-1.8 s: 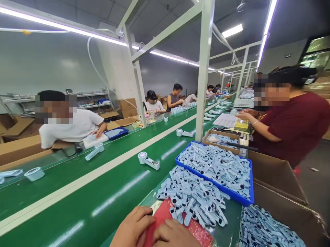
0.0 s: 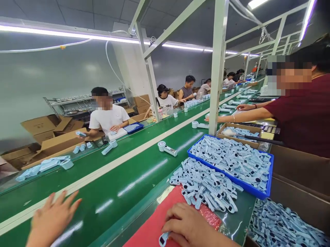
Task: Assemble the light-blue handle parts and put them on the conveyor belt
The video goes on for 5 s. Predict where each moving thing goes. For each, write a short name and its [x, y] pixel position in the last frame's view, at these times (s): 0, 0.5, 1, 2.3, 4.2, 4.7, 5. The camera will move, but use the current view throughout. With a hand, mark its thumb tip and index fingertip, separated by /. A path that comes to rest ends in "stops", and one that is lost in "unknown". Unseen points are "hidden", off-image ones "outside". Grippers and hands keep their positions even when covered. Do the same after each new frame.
light-blue handle body with round head: hidden hidden hidden outside [132, 181] stops
light-blue cover strip with black oval: [165, 237] [167, 231] [170, 224] outside [134, 184] stops
light-blue cover strip with black oval: hidden hidden hidden hidden hidden [183, 232] [189, 227]
right hand: [167, 234]/[163, 233] [164, 230]/[162, 222] [174, 218]/[167, 219] outside/[167, 240] [193, 202]/[185, 197] [185, 232]/[177, 230] [187, 231]/[183, 222]

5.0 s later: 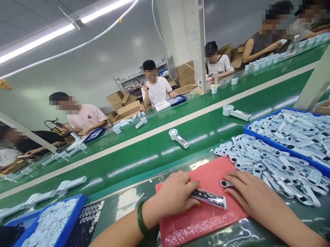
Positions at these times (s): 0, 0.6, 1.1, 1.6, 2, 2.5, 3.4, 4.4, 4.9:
light-blue handle body with round head: [202, 196] [192, 188] [192, 187] [200, 203] [203, 206] [203, 207] [205, 208] [173, 135] [173, 135]
light-blue cover strip with black oval: [228, 184] [199, 189] [198, 189] [201, 198] [205, 202] [205, 204] [207, 205] [176, 138] [176, 138]
light-blue cover strip with black oval: hidden hidden hidden hidden hidden hidden hidden [216, 165] [203, 167]
left hand: [201, 205]/[198, 186] [198, 195]/[199, 187] [197, 191]/[199, 188] [200, 211]/[202, 202] [199, 210]/[204, 206] [199, 211]/[204, 206] [202, 215]/[204, 203] [200, 165]/[205, 160] unknown
right hand: [226, 185]/[222, 179] [199, 193]/[206, 194] [206, 190]/[204, 194] [208, 209]/[206, 209] [208, 211]/[201, 196] [210, 212]/[197, 192] [211, 212]/[197, 194] [225, 166]/[223, 167] [209, 169]/[206, 166]

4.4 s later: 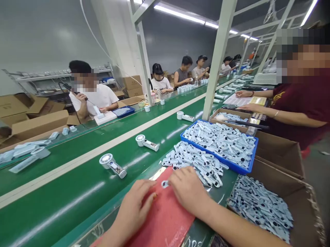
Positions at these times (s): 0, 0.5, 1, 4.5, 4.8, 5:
light-blue handle body with round head: hidden hidden hidden outside outside [78, 226]
light-blue cover strip with black oval: [167, 184] [154, 193] [156, 190] hidden [164, 199] [163, 194]
right hand: [174, 182]/[173, 184] [161, 192]/[158, 190] [162, 192]/[158, 189] unknown

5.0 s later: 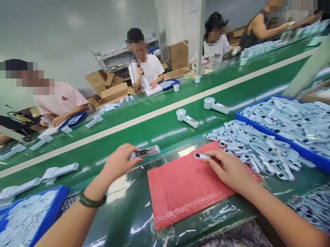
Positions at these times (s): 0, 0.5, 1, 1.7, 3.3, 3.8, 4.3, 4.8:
light-blue handle body with round head: [142, 153] [191, 174] [198, 175] [207, 185] [165, 122] stops
light-blue handle body with round head: [60, 172] [60, 172] [60, 172] [60, 172] [115, 148] [194, 170] [186, 172] [188, 171]
light-blue cover strip with black oval: [203, 157] [201, 172] [203, 176] [209, 186] [168, 124] stops
light-blue cover strip with black oval: hidden hidden hidden hidden [196, 164] [209, 163] [190, 172] [192, 171]
left hand: [140, 159]/[138, 154] [199, 185]/[198, 170] [196, 180]/[197, 177] [192, 187]/[197, 178] [120, 149]/[119, 148] [192, 176]/[188, 167] [195, 175]/[196, 170] [194, 171]/[196, 164]
right hand: [208, 158]/[203, 156] [204, 174]/[201, 174] [202, 176]/[198, 173] [210, 193]/[202, 173] [197, 159]/[194, 160] [222, 164]/[214, 159] [198, 170]/[198, 173] [200, 167]/[200, 169]

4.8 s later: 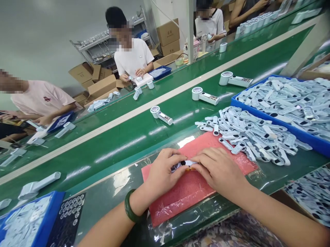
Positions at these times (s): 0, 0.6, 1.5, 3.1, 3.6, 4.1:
light-blue handle body with round head: [181, 166] [182, 163] [198, 183] [152, 118] [156, 116] [156, 116]
light-blue handle body with round head: [39, 186] [39, 186] [39, 186] [39, 186] [76, 161] [94, 148]
light-blue cover strip with black oval: [188, 163] [188, 163] [197, 179] [156, 121] [159, 118] [159, 118]
left hand: [188, 166]/[189, 159] [185, 165]/[188, 163] [190, 185]/[193, 174] [140, 127]/[148, 120] unknown
right hand: [194, 162]/[193, 163] [194, 162]/[191, 164] [197, 183]/[190, 169] [241, 152]/[245, 151] unknown

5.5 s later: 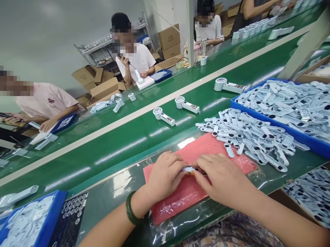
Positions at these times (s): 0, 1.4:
light-blue handle body with round head: [187, 169] [197, 182]
light-blue cover strip with black oval: [189, 169] [195, 178]
left hand: [187, 171]/[188, 166] [188, 186]/[193, 179]
right hand: [195, 170]/[196, 172] [195, 181]/[185, 173]

